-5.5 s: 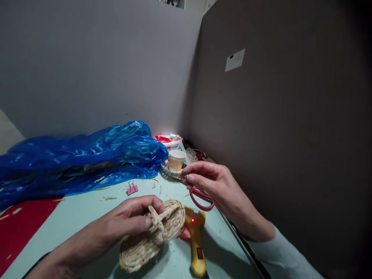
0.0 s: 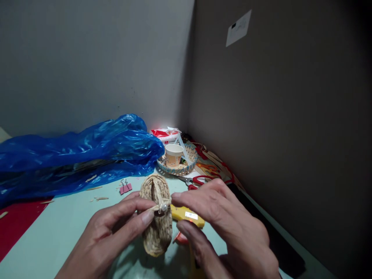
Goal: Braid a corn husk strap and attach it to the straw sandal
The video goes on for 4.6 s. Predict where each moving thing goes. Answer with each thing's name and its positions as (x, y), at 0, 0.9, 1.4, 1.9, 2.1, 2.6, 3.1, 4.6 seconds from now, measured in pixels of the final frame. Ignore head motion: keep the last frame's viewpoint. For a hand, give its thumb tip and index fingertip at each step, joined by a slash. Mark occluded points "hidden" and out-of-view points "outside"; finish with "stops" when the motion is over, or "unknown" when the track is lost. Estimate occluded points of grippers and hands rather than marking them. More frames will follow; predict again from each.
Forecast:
woven straw sandal: (156, 215) (162, 220) (161, 222) (161, 221) (161, 221) (164, 228) (166, 230) (142, 264)
white pearl bead: (164, 208) (162, 215) (161, 221) (161, 220) (165, 221) (171, 220) (177, 217) (152, 241)
left hand: (159, 211)/(160, 206) (160, 211)/(161, 210) (165, 214)/(162, 217) (164, 213)/(159, 215) (166, 215)/(161, 218) (167, 217)/(167, 221) (168, 214)/(170, 211) (144, 238)/(152, 242)
right hand: (184, 220)/(175, 202) (175, 216)/(166, 214) (173, 223)/(166, 220) (178, 217)/(167, 224) (180, 218)/(169, 221) (180, 223)/(173, 223) (190, 217)/(184, 231) (175, 242)/(162, 243)

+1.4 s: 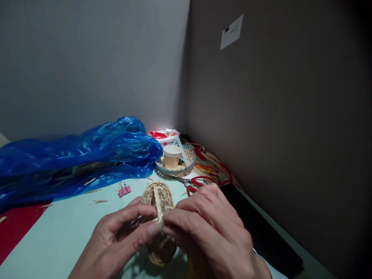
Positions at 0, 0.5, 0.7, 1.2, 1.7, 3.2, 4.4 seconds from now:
woven straw sandal: (160, 224) (160, 223) (160, 222) (164, 230) (165, 232) (142, 265) (137, 261)
white pearl bead: (161, 222) (161, 222) (164, 222) (170, 222) (176, 218) (153, 242) hidden
left hand: (165, 216)/(162, 218) (164, 215)/(159, 217) (165, 217)/(160, 220) (167, 218)/(167, 223) (167, 215)/(169, 213) (144, 240)/(152, 244) (147, 238)/(157, 242)
right hand: (172, 225)/(165, 222) (177, 219)/(167, 226) (178, 220)/(168, 222) (179, 225)/(172, 225) (189, 218)/(183, 232) (175, 242)/(162, 244) (158, 244)/(155, 253)

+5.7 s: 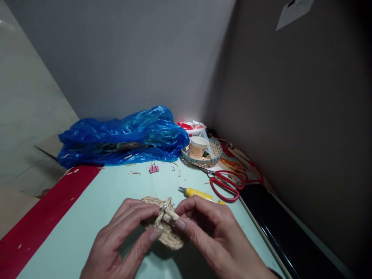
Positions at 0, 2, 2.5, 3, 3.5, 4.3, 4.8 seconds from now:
woven straw sandal: (163, 223) (142, 209) (143, 213) (150, 226) (150, 226) (149, 233) (148, 232)
white pearl bead: (163, 208) (139, 200) (140, 203) (147, 212) (147, 214) (149, 220) (150, 222)
left hand: (157, 225)/(161, 219) (139, 195)/(142, 205) (139, 198)/(142, 208) (145, 210)/(152, 208) (146, 213)/(148, 212) (149, 214)/(149, 231) (148, 216)/(154, 220)

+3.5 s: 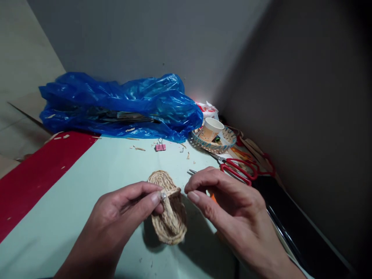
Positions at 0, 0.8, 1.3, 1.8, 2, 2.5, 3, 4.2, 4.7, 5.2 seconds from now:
woven straw sandal: (167, 208) (168, 216) (166, 215) (165, 214) (165, 214) (164, 213) (161, 201) (164, 198) (163, 201) (169, 211)
white pearl bead: (163, 195) (167, 201) (168, 203) (168, 203) (168, 202) (168, 202) (167, 202) (171, 207) (169, 206) (166, 203)
left hand: (164, 193)/(162, 192) (168, 196)/(166, 213) (166, 197)/(171, 202) (164, 199)/(169, 199) (164, 199)/(171, 200) (165, 196)/(169, 200) (162, 198)/(161, 199) unknown
right hand: (189, 192)/(186, 196) (175, 212)/(173, 215) (174, 211)/(172, 212) (173, 208)/(173, 214) (175, 210)/(171, 214) (177, 209)/(173, 214) (167, 222)/(177, 220) (174, 211)/(182, 218) (172, 211)/(176, 218) (190, 196)/(194, 198)

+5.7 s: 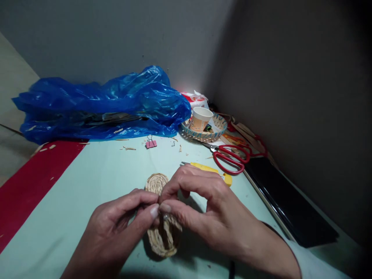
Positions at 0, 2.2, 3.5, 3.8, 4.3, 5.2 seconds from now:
woven straw sandal: (162, 216) (144, 226) (154, 220) (153, 208) (165, 214) (157, 210)
white pearl bead: hidden (140, 229) (144, 219) (136, 211) (149, 224) (151, 205)
white pearl bead: (166, 218) (141, 218) (146, 210) (136, 201) (149, 214) (153, 196)
left hand: (160, 207)/(164, 200) (142, 225)/(142, 231) (140, 219)/(152, 224) (135, 212)/(144, 220) (145, 223)/(161, 234) (151, 215)/(154, 197)
right hand: (159, 207)/(161, 209) (151, 231)/(142, 228) (156, 220)/(150, 224) (174, 178)/(168, 166) (168, 189)/(179, 206) (168, 180)/(171, 203)

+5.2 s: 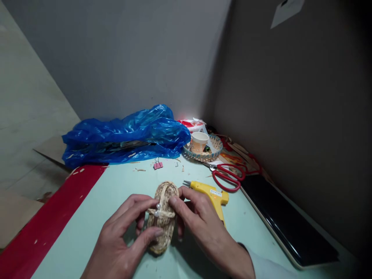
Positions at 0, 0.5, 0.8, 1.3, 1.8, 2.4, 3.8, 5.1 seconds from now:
woven straw sandal: (162, 218) (151, 213) (151, 218) (153, 231) (153, 230) (161, 215) (152, 253) (127, 202)
white pearl bead: (158, 214) (146, 203) (150, 202) (161, 223) (159, 219) (160, 210) (153, 228) (122, 201)
white pearl bead: (159, 207) (151, 199) (154, 200) (166, 220) (164, 217) (165, 210) (158, 222) hidden
left hand: (158, 223)/(160, 206) (154, 208)/(160, 195) (153, 210)/(164, 195) (158, 219)/(169, 201) (156, 221)/(165, 198) (147, 217)/(148, 215) (154, 232)/(157, 227) (130, 197)/(131, 196)
right hand: (170, 194)/(172, 213) (169, 194)/(169, 201) (170, 205)/(164, 190) (159, 237)/(146, 212) (166, 219)/(158, 211) (169, 212)/(167, 207) (162, 224)/(159, 210) (175, 225)/(152, 235)

